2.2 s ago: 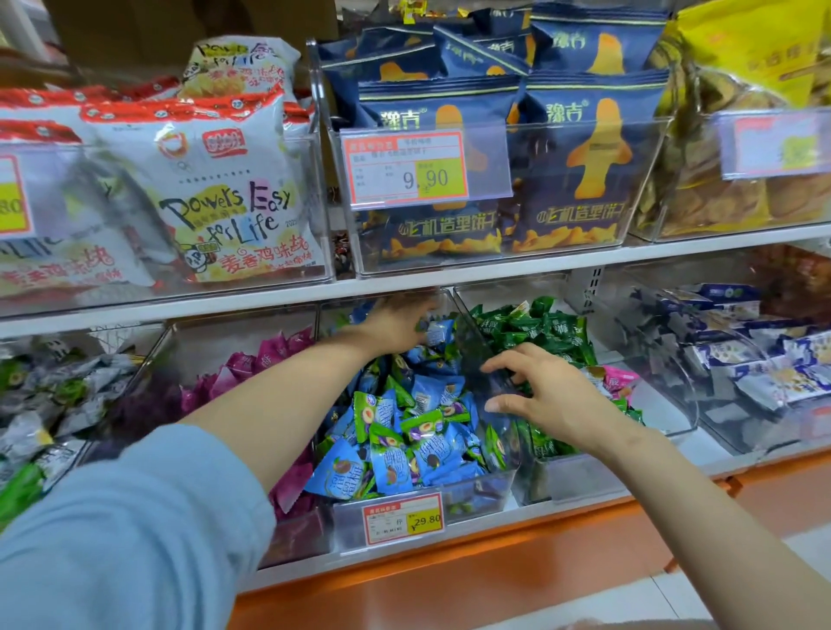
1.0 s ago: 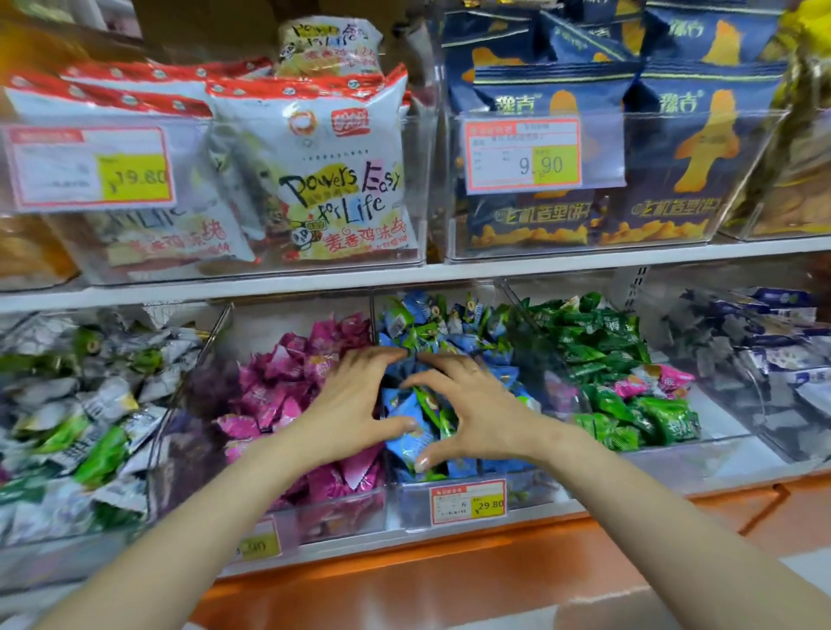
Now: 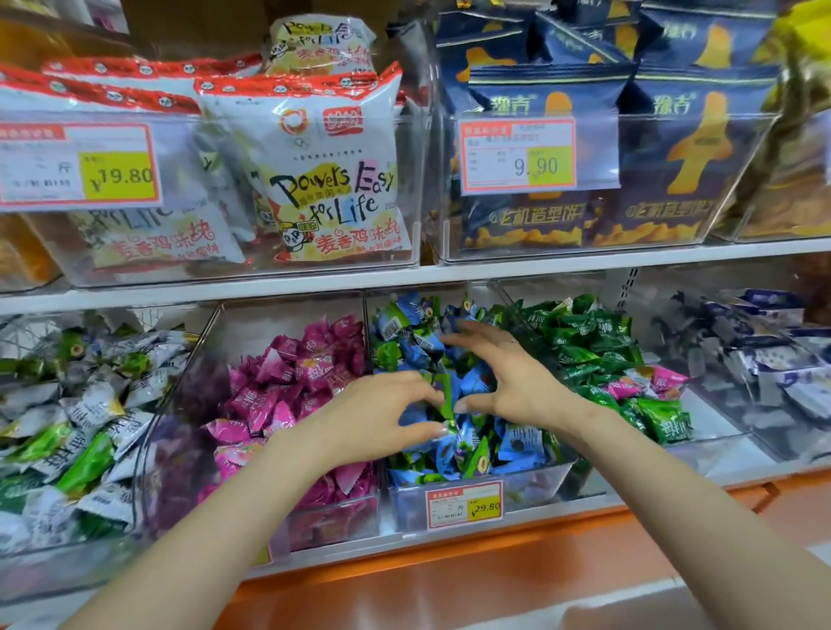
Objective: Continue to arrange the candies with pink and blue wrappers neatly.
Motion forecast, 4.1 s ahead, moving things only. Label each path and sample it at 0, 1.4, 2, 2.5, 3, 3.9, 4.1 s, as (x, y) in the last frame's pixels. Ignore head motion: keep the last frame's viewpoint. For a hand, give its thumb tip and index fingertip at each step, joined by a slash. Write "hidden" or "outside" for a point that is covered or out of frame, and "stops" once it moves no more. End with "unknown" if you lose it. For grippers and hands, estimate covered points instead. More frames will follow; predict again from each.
left hand: (447, 424)/(449, 394) (424, 338)/(430, 322) (421, 318)/(419, 315) (361, 334)/(350, 336) (366, 319)/(357, 318) (361, 337)/(353, 338) (355, 331)/(354, 331)
right hand: (449, 406)/(438, 333) (447, 355)/(442, 346) (485, 334)/(479, 338) (432, 338)/(429, 339) (451, 328)/(442, 329) (399, 336)/(396, 304) (396, 349)/(393, 314)

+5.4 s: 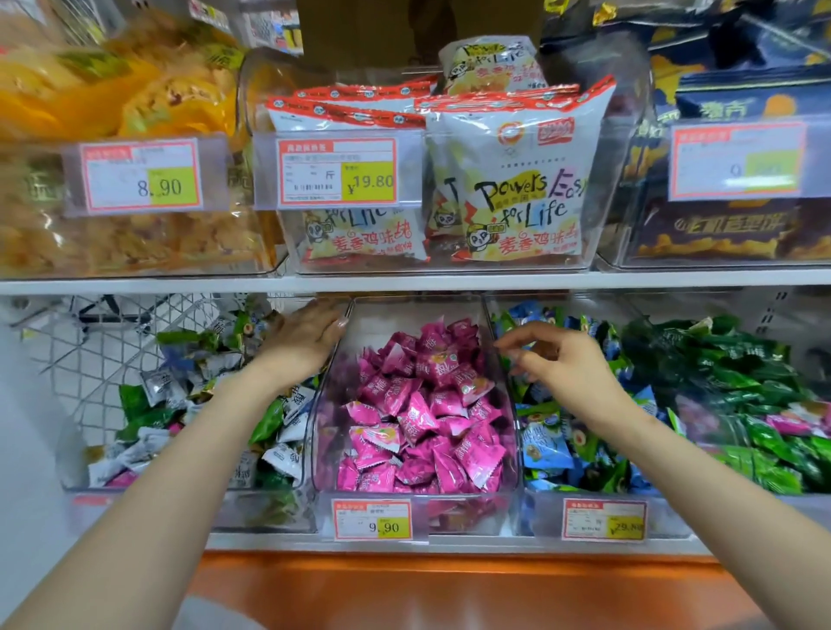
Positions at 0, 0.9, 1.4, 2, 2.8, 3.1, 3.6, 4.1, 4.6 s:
blue-and-green wrapped candies: (565, 422) (565, 422) (584, 422) (590, 413) (590, 421) stops
left hand: (347, 317)/(347, 298) (525, 358)/(508, 325) (522, 369)/(510, 335) (564, 370)/(540, 310) (548, 373)/(536, 349) (530, 374)/(512, 333) (514, 370)/(508, 340) (513, 369)/(512, 337) (513, 337)/(507, 305)
right hand: (510, 347)/(496, 346) (508, 394)/(499, 331) (577, 352)/(579, 345) (621, 352)/(613, 335) (587, 336)/(578, 328) (531, 327)/(528, 304) (573, 284)/(564, 285) (598, 312)/(591, 302) (556, 331)/(558, 336)

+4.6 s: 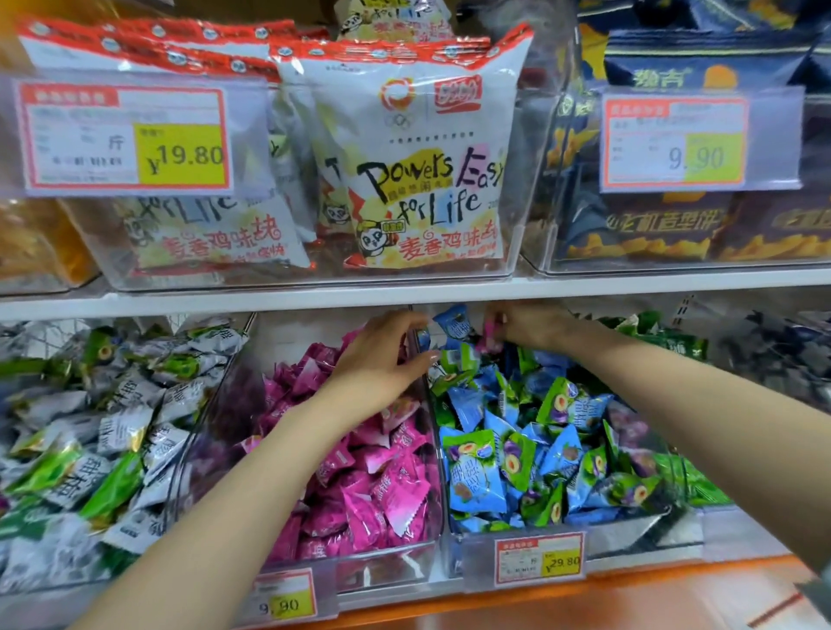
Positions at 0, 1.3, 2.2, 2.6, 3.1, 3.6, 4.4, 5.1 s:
pink-wrapped candy: (490, 333) (401, 338) (360, 351) (358, 382) hidden hidden hidden hidden
white-wrapped candy: hidden (440, 364) (449, 356) (450, 323) (418, 348) (197, 330) hidden hidden
left hand: (437, 349)/(431, 312) (411, 343)/(403, 313) (370, 353)/(362, 324) (356, 372)/(352, 362) (432, 371)/(414, 320) (210, 329)/(172, 318) (262, 341)/(276, 330) (200, 344)/(207, 317)
right hand: (487, 335)/(489, 341) (451, 353)/(447, 352) (448, 339)/(442, 337) (462, 291)/(465, 299) (430, 334)/(426, 324) (415, 348)/(408, 346) (429, 359)/(416, 359) (301, 351)/(291, 339)

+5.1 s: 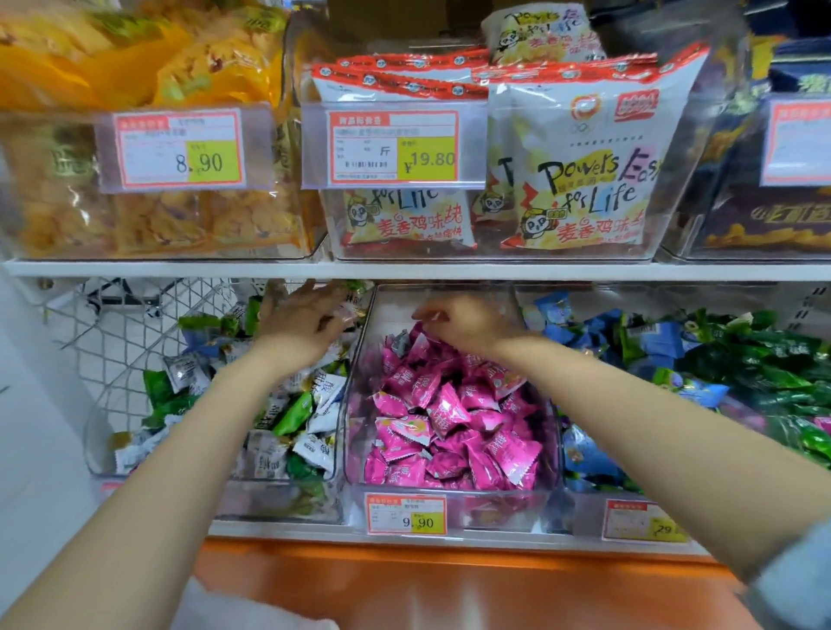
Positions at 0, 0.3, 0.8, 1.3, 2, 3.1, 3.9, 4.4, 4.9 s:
dark green-wrapped candy: hidden hidden hidden hidden hidden hidden (566, 334) (513, 310) (513, 315)
blue-and-green wrapped candies: (610, 377) (610, 377) (610, 377) (610, 377) (610, 377) (610, 377) (610, 377) (631, 418) (613, 409)
left hand: (346, 311)/(347, 290) (337, 335)/(328, 306) (329, 331)/(306, 298) (433, 324)/(424, 294) (556, 346)/(536, 327) (548, 352)/(537, 323) (568, 349)/(564, 306) (527, 329)/(513, 300) (515, 333)/(508, 326)
right hand: (424, 324)/(412, 313) (405, 329)/(403, 328) (357, 287)/(374, 276) (541, 303)/(530, 294) (557, 426)/(532, 351) (544, 369)/(555, 374) (569, 338)/(570, 333) (566, 439)/(541, 379) (563, 331)/(580, 298)

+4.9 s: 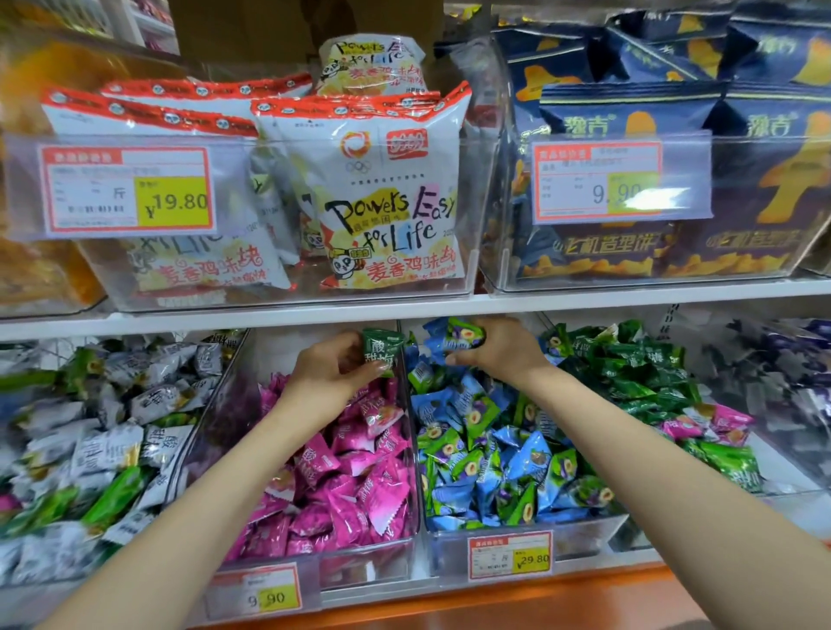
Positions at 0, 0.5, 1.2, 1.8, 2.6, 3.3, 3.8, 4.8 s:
dark green-wrapped candy: (380, 348) (387, 355) (387, 350) (583, 387) hidden hidden hidden hidden
blue-and-green wrapped candies: (487, 435) (494, 436) (504, 439) (504, 439) (502, 434) (489, 426) (502, 422) (499, 425)
left hand: (384, 367)/(376, 361) (394, 375)/(379, 364) (404, 367)/(386, 354) (511, 422)/(508, 394) (511, 430)/(522, 373) (477, 391)/(472, 342) (534, 519)/(516, 433) (456, 405)/(463, 374)
right hand: (439, 358)/(459, 322) (476, 437)/(456, 393) (486, 353)/(476, 323) (566, 375)/(585, 380) (652, 432)/(639, 413) (594, 515)/(558, 441) (546, 478)/(536, 430) (562, 386)/(582, 351)

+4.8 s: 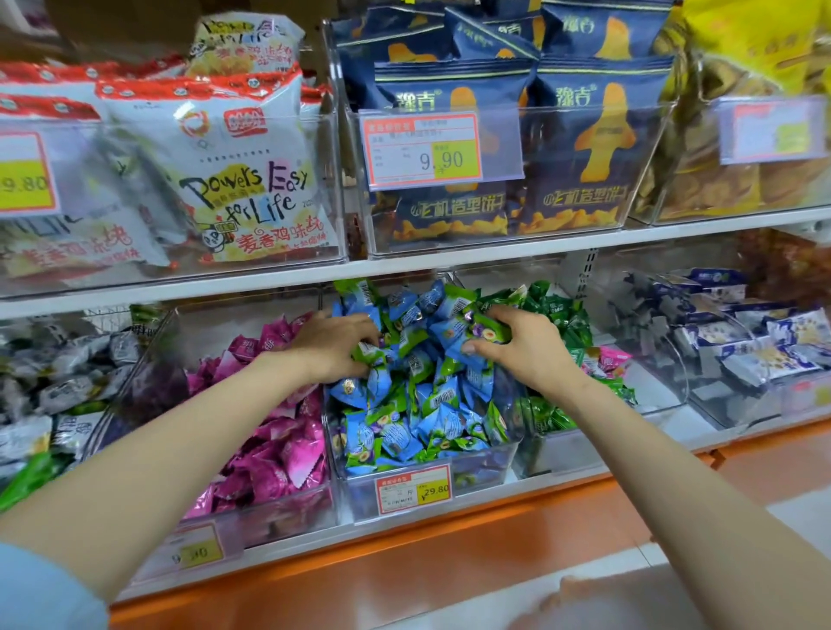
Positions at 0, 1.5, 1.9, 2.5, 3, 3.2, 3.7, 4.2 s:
left hand: (375, 369)/(382, 341) (423, 399)/(433, 374) (428, 437)/(460, 415) (392, 399)/(394, 389) (479, 445)/(506, 413) (470, 437)/(488, 419) (433, 415)/(448, 390) (480, 449)/(495, 439)
right hand: (461, 342)/(482, 309) (462, 354)/(459, 322) (484, 345)/(472, 327) (482, 343)/(472, 336) (484, 343)/(474, 332) (485, 343)/(473, 333) (485, 342)/(474, 334) (481, 348)/(470, 338)

